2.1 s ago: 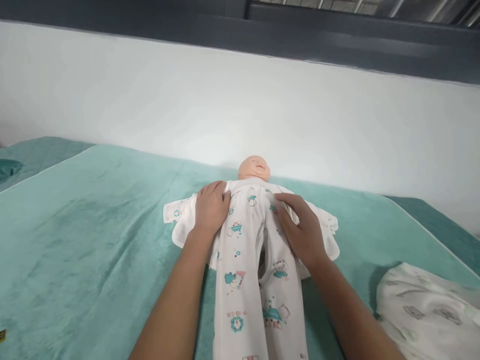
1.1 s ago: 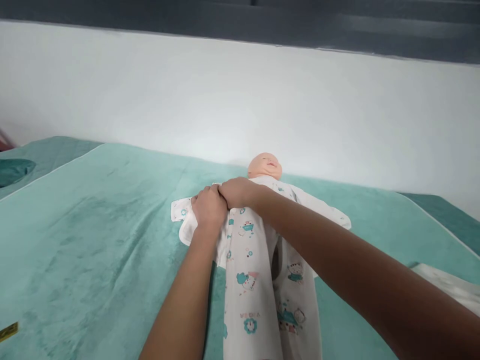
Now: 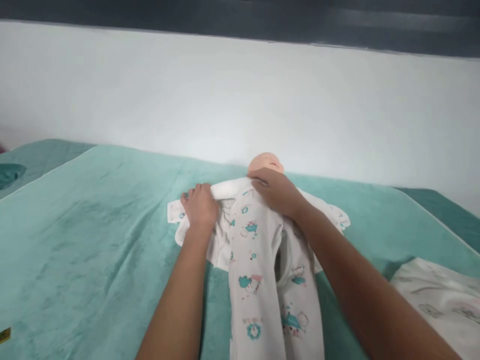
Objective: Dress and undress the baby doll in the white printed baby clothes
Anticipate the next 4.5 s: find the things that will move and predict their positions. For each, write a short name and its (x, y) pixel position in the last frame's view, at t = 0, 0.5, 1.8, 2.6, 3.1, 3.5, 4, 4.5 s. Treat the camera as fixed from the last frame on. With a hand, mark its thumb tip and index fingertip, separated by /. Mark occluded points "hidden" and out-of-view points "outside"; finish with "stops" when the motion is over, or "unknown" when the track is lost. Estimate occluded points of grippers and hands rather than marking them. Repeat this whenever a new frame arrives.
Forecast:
baby doll: (264, 205) (261, 206) (250, 204) (232, 207) (245, 205) stops
white baby pants with teal print: (270, 278) (270, 278) (270, 278) (270, 278) (274, 278) (269, 288) (268, 332) outside
white baby shirt with teal print: (217, 230) (218, 237) (317, 232) (309, 231) (329, 249) stops
left hand: (207, 199)/(212, 192) (220, 202)/(225, 183) (290, 200)/(287, 192) (275, 184)/(277, 180) (274, 191)/(267, 181) (257, 207)/(244, 206) (240, 258)/(225, 240) (242, 297)/(225, 277)
right hand: (256, 184)/(247, 180) (304, 203)/(292, 191) (324, 201)/(313, 190) (331, 201)/(324, 186) (281, 194)/(279, 187) (273, 203)/(283, 209) (282, 238)/(289, 239) (286, 289)/(290, 267)

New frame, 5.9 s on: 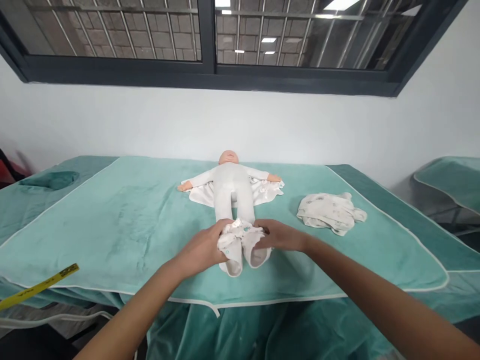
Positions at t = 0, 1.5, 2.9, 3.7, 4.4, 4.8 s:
baby doll: (232, 186) (232, 186) (232, 186) (235, 189) (177, 179) (176, 177)
white baby pants with teal print: (242, 243) (234, 200) (202, 216) (210, 226) (210, 226) (205, 225)
white baby shirt with teal print: (263, 191) (263, 191) (263, 191) (263, 191) (263, 191) (242, 190)
left hand: (235, 256)/(237, 224) (208, 154)/(190, 152) (202, 193)/(196, 188) (225, 179)/(226, 180) unknown

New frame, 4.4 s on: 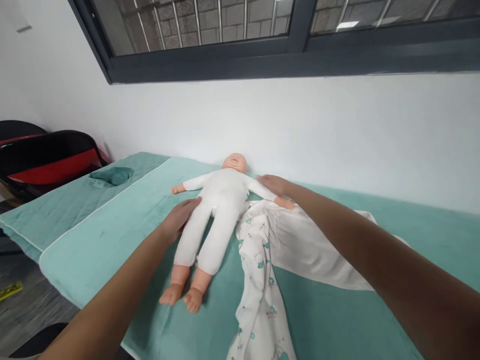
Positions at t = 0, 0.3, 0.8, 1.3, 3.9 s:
baby doll: (221, 200) (223, 216) stops
white baby pants with teal print: (259, 285) (257, 316) (291, 330) (377, 323) hidden
white baby shirt with teal print: (311, 250) (323, 248) (343, 322) outside hidden
right hand: (257, 179)/(260, 186) (313, 226)/(319, 227) (378, 348)/(381, 340) unknown

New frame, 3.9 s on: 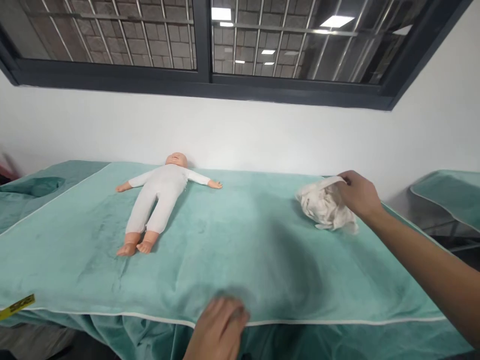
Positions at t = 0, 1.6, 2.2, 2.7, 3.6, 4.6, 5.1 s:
cream baby shirt with beige print: (326, 203) (315, 216) (281, 229) (226, 227) (240, 248) (241, 212) (241, 212)
left hand: (242, 310)/(261, 304) (252, 204)/(258, 208) (269, 207)/(271, 212) (178, 194)/(190, 178) (205, 217)/(210, 207) (226, 202)/(223, 193) (230, 198)/(223, 191)
right hand: (336, 182)/(333, 184) (353, 198)/(355, 198) (288, 222)/(282, 198) (269, 193)/(252, 190) (272, 215)/(262, 205) (253, 203)/(255, 188) (249, 199)/(251, 192)

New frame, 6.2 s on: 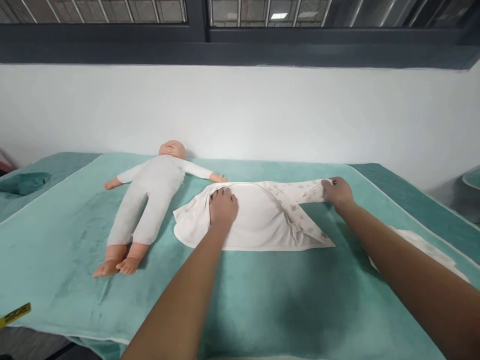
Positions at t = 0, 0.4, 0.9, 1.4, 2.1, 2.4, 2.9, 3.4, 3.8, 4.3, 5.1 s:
left hand: (232, 196)/(230, 194) (232, 196)/(229, 187) (232, 197)/(230, 191) (231, 197)/(230, 193) (231, 197)/(231, 194) (231, 197)/(231, 194) (232, 197)/(231, 194) (226, 193)/(228, 187) (188, 207)/(193, 204) (172, 187)/(180, 180) (198, 204)/(198, 199)

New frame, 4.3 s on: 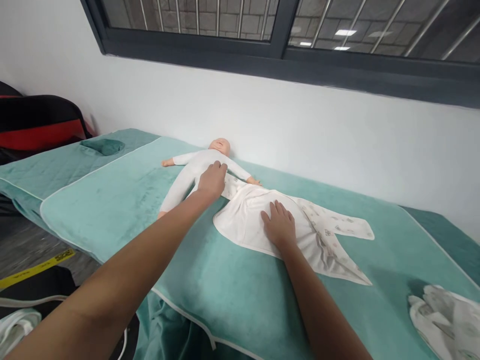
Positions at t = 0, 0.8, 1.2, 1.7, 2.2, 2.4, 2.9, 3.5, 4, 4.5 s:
left hand: (220, 179)/(226, 174) (235, 200)/(234, 196) (229, 195)/(227, 196) (229, 196)/(229, 197) (229, 196)/(228, 198) (228, 196)/(228, 198) (229, 196)/(228, 198) (234, 200)/(232, 195) (230, 197)/(229, 197) (229, 197)/(228, 199)
right hand: (265, 213)/(271, 204) (263, 212)/(271, 202) (256, 216)/(259, 203) (249, 246)/(243, 229) (287, 226)/(299, 217) (292, 229)/(304, 220) (278, 215)/(285, 206) (260, 208)/(266, 198) (246, 235)/(244, 217) (292, 235)/(299, 223)

